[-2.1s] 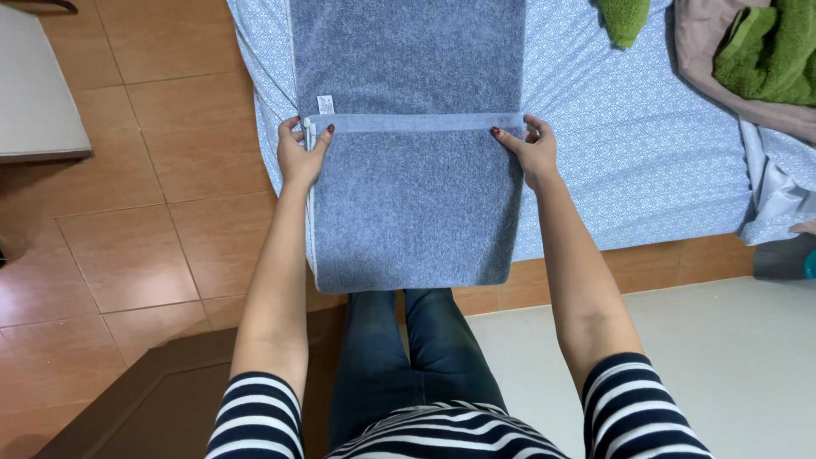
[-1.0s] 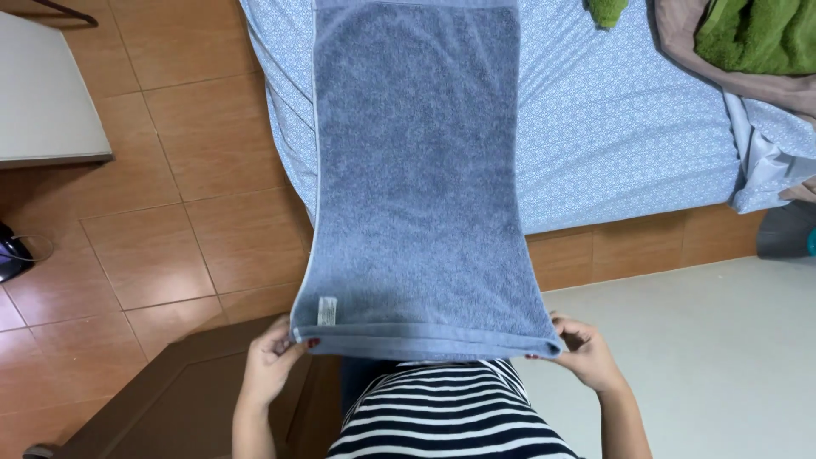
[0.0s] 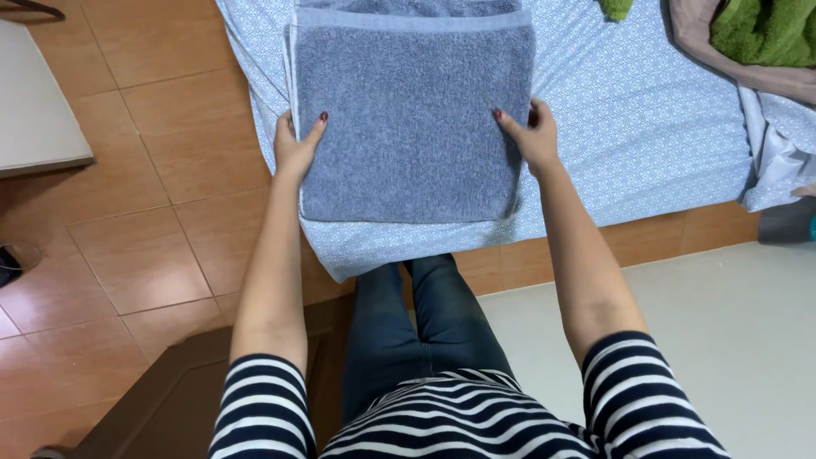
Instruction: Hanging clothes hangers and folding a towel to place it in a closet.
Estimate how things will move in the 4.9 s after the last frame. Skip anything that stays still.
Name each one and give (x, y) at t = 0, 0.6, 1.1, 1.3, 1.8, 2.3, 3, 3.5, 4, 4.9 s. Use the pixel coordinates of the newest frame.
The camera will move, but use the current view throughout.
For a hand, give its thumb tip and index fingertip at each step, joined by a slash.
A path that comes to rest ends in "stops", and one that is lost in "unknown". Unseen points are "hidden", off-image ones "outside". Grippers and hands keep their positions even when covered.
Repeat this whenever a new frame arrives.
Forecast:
blue-gray towel: (412, 112) (410, 108) (403, 108) (405, 107) (409, 94) (406, 93) (411, 99) (414, 99) (419, 105) (412, 68)
left hand: (326, 119)/(298, 113) (330, 166)/(303, 155) (318, 155)/(299, 150) (313, 121)/(296, 121) (319, 124)/(301, 93) (315, 93)/(271, 43) (258, 25)/(284, 24) outside (302, 37)/(329, 59) (326, 76)/(312, 79)
right hand: (500, 114)/(520, 99) (476, 169)/(507, 147) (480, 140)/(509, 128) (490, 107)/(508, 95) (494, 136)/(509, 111) (478, 201)/(481, 178) (497, 223)/(501, 210) (500, 228)/(501, 209) (503, 233)/(509, 219) (512, 91)/(531, 83)

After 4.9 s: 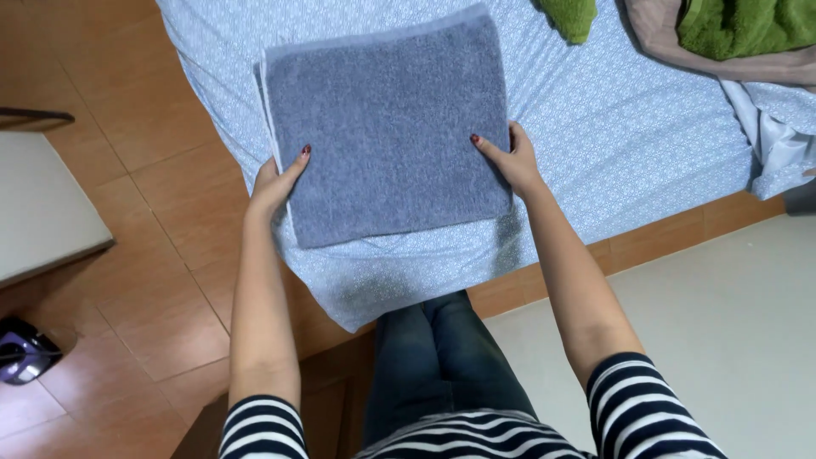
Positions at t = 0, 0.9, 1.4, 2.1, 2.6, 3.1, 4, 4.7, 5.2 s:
blue-gray towel: (386, 130) (394, 164) (399, 164) (409, 167) (412, 183) (394, 274) outside outside hidden
left hand: (307, 153)/(297, 153) (301, 229)/(285, 228) (325, 220)/(292, 198) (331, 194)/(310, 198) (342, 217)/(315, 196) (327, 313)/(317, 285) outside outside outside
right hand: (482, 139)/(501, 125) (501, 203)/(503, 207) (482, 193)/(511, 160) (496, 191)/(500, 185) (505, 213)/(501, 195) (490, 274)/(483, 244) (11, 313)/(14, 257) outside unknown

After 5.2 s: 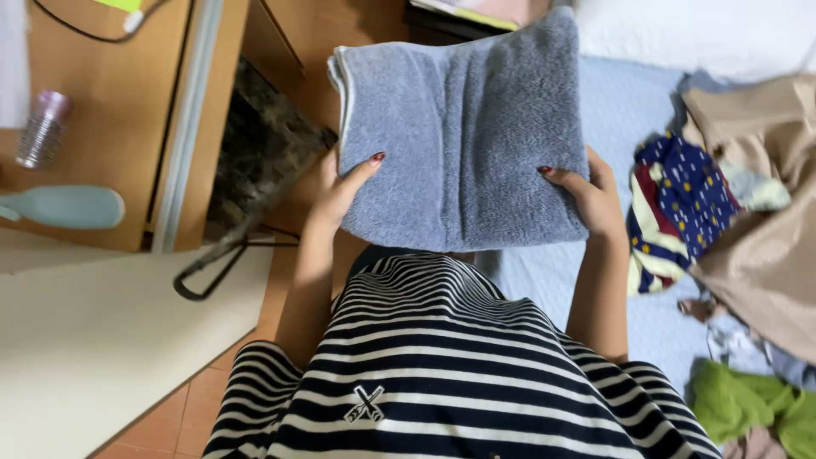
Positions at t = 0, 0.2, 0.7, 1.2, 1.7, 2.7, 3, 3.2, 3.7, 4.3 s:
blue-gray towel: (462, 140) (440, 54) outside outside outside outside outside outside outside outside
left hand: (375, 164)/(373, 151) (355, 83)/(353, 73) outside outside outside outside outside outside outside outside
right hand: (550, 177)/(550, 153) (532, 86)/(532, 57) outside outside outside outside outside outside outside outside

